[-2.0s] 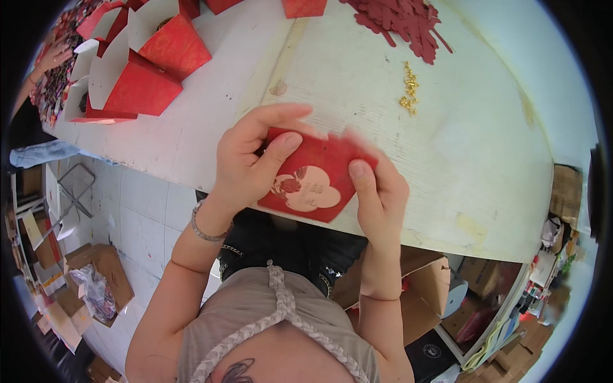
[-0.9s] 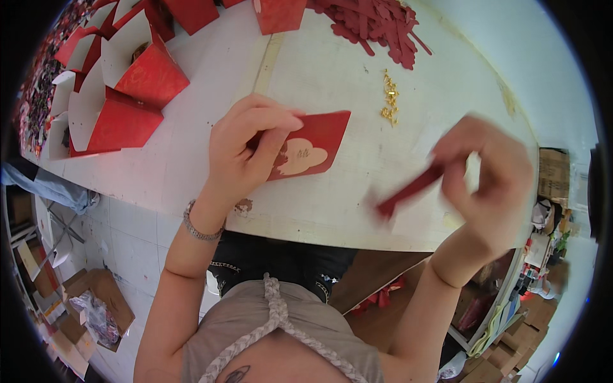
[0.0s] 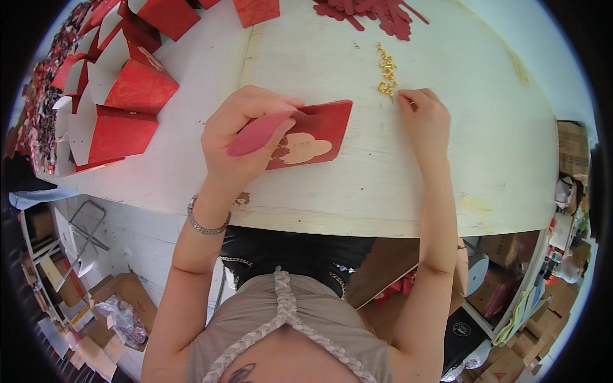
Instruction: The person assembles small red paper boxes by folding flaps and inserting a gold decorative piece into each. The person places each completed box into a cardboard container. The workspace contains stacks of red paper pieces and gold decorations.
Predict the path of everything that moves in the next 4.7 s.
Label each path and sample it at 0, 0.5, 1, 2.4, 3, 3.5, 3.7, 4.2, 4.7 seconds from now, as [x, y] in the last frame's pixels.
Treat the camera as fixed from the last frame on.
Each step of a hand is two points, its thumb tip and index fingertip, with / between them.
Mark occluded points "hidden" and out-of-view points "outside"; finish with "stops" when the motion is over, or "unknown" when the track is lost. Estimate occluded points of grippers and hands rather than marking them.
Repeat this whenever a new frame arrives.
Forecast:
red paper gift box: [305, 136] [299, 124] [313, 125] [297, 127] [294, 123] [291, 131] [291, 130] [289, 132] [284, 140]
dark red flower-ended handle strip: [268, 131] [281, 186] [293, 199] [260, 144] [264, 165] [273, 176] [273, 180] [274, 181] [286, 166]
gold pin fastener: [396, 97] hidden hidden [280, 147] [281, 148] [281, 149] hidden hidden hidden
left hand: [289, 122]/[285, 111] [286, 126]/[289, 116] [290, 138]/[288, 131] [257, 126]/[261, 111] [266, 152]/[274, 135] [254, 169]/[278, 141] [260, 177]/[280, 150] [258, 164]/[271, 150] [283, 161]/[280, 138]
right hand: [401, 99]/[399, 95] [325, 152]/[313, 137] [310, 158]/[309, 146] [302, 164]/[303, 155] [303, 166]/[305, 148] [297, 169]/[296, 156] [294, 169]/[293, 158] [297, 168]/[294, 158] [301, 163]/[296, 152]

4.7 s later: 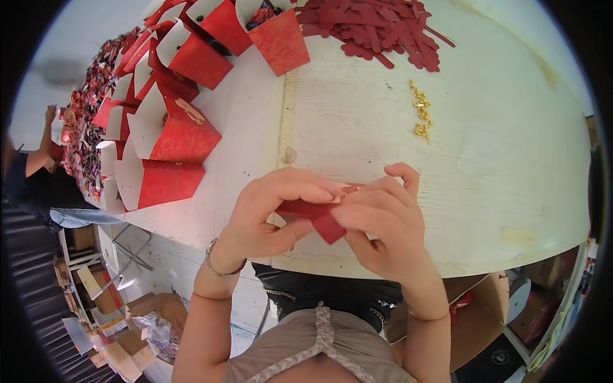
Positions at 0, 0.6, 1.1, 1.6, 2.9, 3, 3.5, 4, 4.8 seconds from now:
red paper gift box: [326, 201] [332, 225] [336, 227] [341, 229] hidden hidden hidden hidden hidden
dark red flower-ended handle strip: [328, 226] [345, 193] [347, 197] [356, 204] hidden hidden hidden hidden hidden
large open cardboard carton: [465, 314] [465, 314] [465, 314] [465, 314] [457, 317] [456, 312] [455, 302] [456, 326] [456, 326]
red paper gift box: [158, 180] [158, 180] [158, 180] [158, 180] [158, 180] [158, 180] [158, 180] [271, 249] [339, 226]
left hand: [325, 219]/[321, 200] [319, 207]/[318, 179] [333, 209]/[323, 172] [331, 209]/[329, 182] [380, 273]/[396, 262] [383, 276]/[398, 269] [169, 189]/[147, 185] [239, 268]/[236, 274] [289, 229]/[293, 202]
right hand: [343, 221]/[336, 216] [344, 219]/[341, 184] [337, 209]/[331, 199] [349, 207]/[344, 198] [430, 292]/[438, 279] [425, 287]/[435, 276] [453, 278]/[461, 272] [418, 303]/[426, 286] [349, 250]/[375, 214]

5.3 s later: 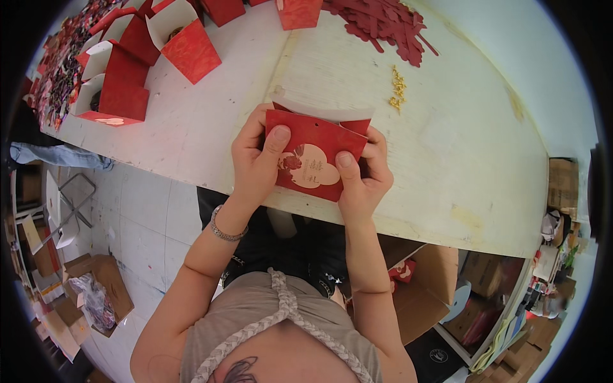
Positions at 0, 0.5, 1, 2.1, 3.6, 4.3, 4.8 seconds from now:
red paper gift box: [316, 153] [315, 146] [310, 138] [321, 141] [331, 128] [327, 126] [325, 116]
left hand: [280, 128]/[290, 117] [293, 114]/[296, 111] [281, 90]/[291, 92] [303, 90]/[298, 75] [312, 96]/[311, 76] [316, 110]/[321, 100] [317, 98]/[318, 89]
right hand: [333, 154]/[343, 144] [332, 144]/[348, 137] [351, 128]/[349, 106] [353, 113]/[357, 96] [353, 124]/[360, 105] [394, 43]/[393, 37] [427, 28]/[428, 31]

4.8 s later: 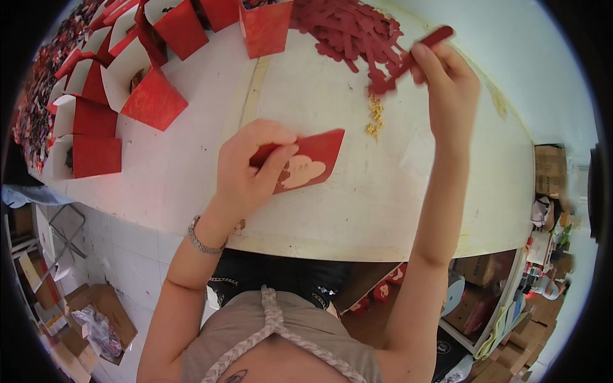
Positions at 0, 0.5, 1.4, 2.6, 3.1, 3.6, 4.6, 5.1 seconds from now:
red paper gift box: [302, 163] [307, 176] [321, 169] [320, 162] [322, 166] [328, 164] [305, 175] [313, 164]
dark red flower-ended handle strip: [417, 55] [292, 174] [266, 199] [254, 140] [240, 157] [286, 203] [316, 125] [286, 153]
left hand: [292, 148]/[293, 140] [289, 158]/[298, 146] [304, 164]/[308, 150] [291, 154]/[297, 146] [287, 171]/[289, 151] [301, 180]/[301, 178] [292, 136]/[312, 121] [293, 135]/[287, 133]
right hand: [411, 54]/[412, 56] [310, 139]/[317, 124] [390, 174]/[393, 158] [303, 192]/[306, 177] [299, 188]/[304, 180] [316, 191]/[320, 183] [309, 178]/[325, 169] [307, 183]/[322, 177]

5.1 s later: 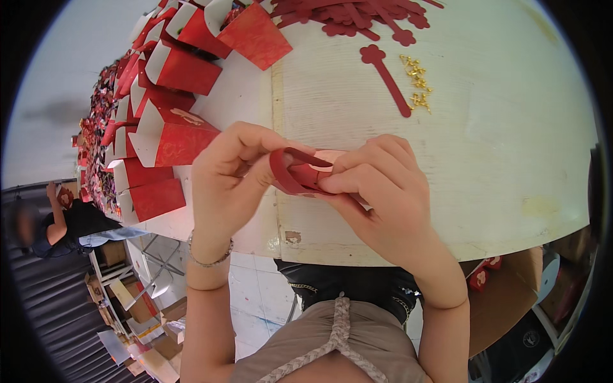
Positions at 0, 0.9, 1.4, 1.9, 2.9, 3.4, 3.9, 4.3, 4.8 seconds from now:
red paper gift box: [324, 172] [320, 169] [317, 172] [321, 176] [327, 195] [344, 213] hidden hidden hidden
dark red flower-ended handle strip: [287, 170] [291, 180] [299, 215] [308, 207] [313, 160] [354, 183] hidden hidden hidden
red paper gift box: [172, 136] [172, 136] [172, 136] [172, 136] [172, 136] [172, 136] [261, 189] [322, 202] [338, 211]
left hand: [284, 150]/[281, 149] [304, 164]/[291, 157] [307, 197]/[306, 186] [306, 189]/[310, 183] [316, 178]/[300, 155] [335, 207]/[314, 179] [219, 205]/[215, 204] [258, 225]/[247, 166] [283, 212]/[289, 189]
right hand: [330, 193]/[338, 185] [332, 189]/[336, 179] [332, 192]/[331, 179] [331, 196]/[325, 174] [334, 185]/[332, 171] [356, 198]/[359, 191] [441, 282]/[448, 233] [354, 236]/[389, 176] [353, 224]/[367, 207]

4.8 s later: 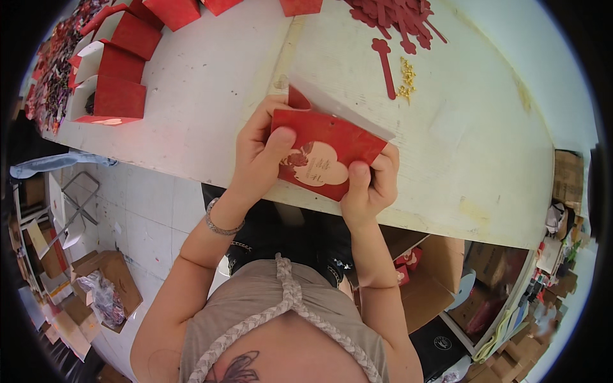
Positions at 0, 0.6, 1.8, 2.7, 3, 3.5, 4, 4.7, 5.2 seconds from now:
red paper gift box: [328, 148] [323, 154] [305, 76] [297, 137] [306, 130] [311, 130] [315, 137] [315, 131] [328, 129]
dark red flower-ended handle strip: [385, 67] [385, 67] [385, 67] [316, 104] [326, 65] [324, 68] [321, 74] [339, 162] [271, 183]
left hand: [292, 127]/[291, 114] [307, 113]/[315, 94] [294, 82]/[285, 68] [309, 76]/[316, 77] [312, 86]/[314, 76] [309, 87]/[312, 72] [306, 105]/[311, 90] [304, 116]/[316, 110] [309, 132]/[310, 120]
right hand: [343, 161]/[357, 150] [355, 133]/[358, 108] [295, 121]/[298, 102] [346, 94]/[345, 93] [398, 48]/[396, 47] [401, 58]/[401, 57] [347, 144]/[347, 125] [330, 143]/[335, 131] [323, 143]/[329, 130]

